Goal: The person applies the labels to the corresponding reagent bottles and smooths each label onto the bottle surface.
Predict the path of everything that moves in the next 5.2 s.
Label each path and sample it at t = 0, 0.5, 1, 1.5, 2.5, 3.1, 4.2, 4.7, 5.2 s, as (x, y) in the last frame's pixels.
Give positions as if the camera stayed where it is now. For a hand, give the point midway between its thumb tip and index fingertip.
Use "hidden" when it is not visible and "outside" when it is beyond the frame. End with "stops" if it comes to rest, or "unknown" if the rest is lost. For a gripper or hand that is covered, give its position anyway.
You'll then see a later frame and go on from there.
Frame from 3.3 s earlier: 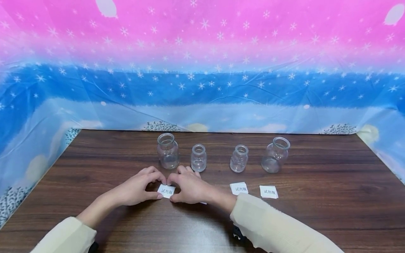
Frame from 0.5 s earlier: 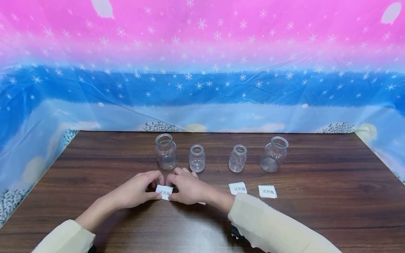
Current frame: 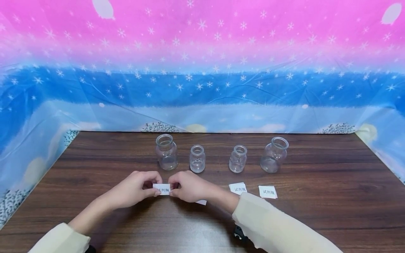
white printed label: (162, 189) (161, 186) (164, 186) (164, 184) (168, 185) (165, 187) (149, 186) stops
left hand: (159, 188) (159, 185) (161, 185) (160, 176) (166, 182) (162, 182) (142, 184) stops
right hand: (170, 191) (169, 185) (171, 184) (172, 181) (168, 183) (167, 183) (171, 183) stops

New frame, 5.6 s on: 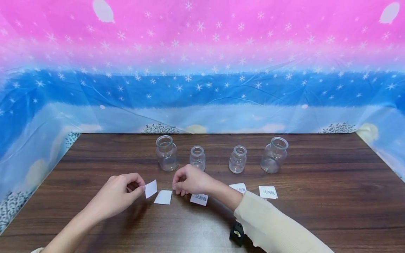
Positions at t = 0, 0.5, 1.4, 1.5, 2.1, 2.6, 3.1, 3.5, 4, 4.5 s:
white printed label: (153, 187) (156, 186) (166, 186) (167, 185) (169, 181) (167, 180) (168, 179) (167, 175) (166, 171) (164, 167)
right hand: (173, 186) (168, 183) (165, 187) (166, 186) (173, 180) (172, 177) (174, 176) (173, 173) (172, 169) (171, 166)

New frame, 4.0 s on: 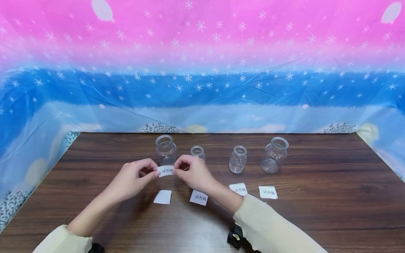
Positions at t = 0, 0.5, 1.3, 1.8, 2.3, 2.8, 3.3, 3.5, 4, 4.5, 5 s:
left hand: (158, 171) (157, 166) (155, 165) (156, 166) (156, 166) (156, 165) (155, 158) stops
right hand: (172, 169) (171, 166) (170, 166) (170, 165) (171, 164) (171, 163) (171, 157) stops

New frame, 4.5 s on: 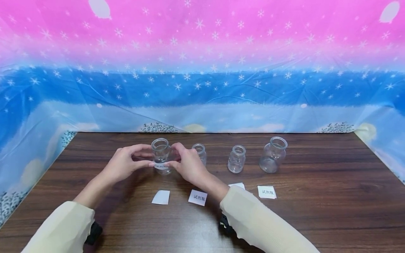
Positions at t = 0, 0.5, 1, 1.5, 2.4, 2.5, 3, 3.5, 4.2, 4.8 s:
left hand: (154, 155) (153, 155) (154, 156) (157, 162) (151, 165) (151, 169) (171, 181) (191, 192) stops
right hand: (166, 154) (167, 156) (167, 155) (168, 156) (180, 171) (187, 179) (202, 195) stops

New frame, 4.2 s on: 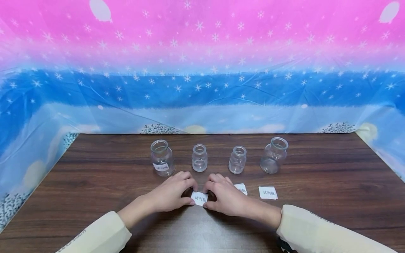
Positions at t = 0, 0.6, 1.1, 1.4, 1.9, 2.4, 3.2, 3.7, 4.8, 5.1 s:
white printed label: (199, 198) (200, 199) (199, 198) (199, 199) (198, 199) (198, 199) (200, 195) (204, 192) (195, 184) (196, 183)
left hand: (192, 193) (192, 193) (192, 194) (192, 195) (192, 195) (192, 197) (191, 190) (192, 188) (184, 179) (185, 180)
right hand: (201, 197) (201, 196) (201, 196) (201, 196) (201, 197) (200, 196) (203, 193) (206, 187) (200, 187) (200, 184)

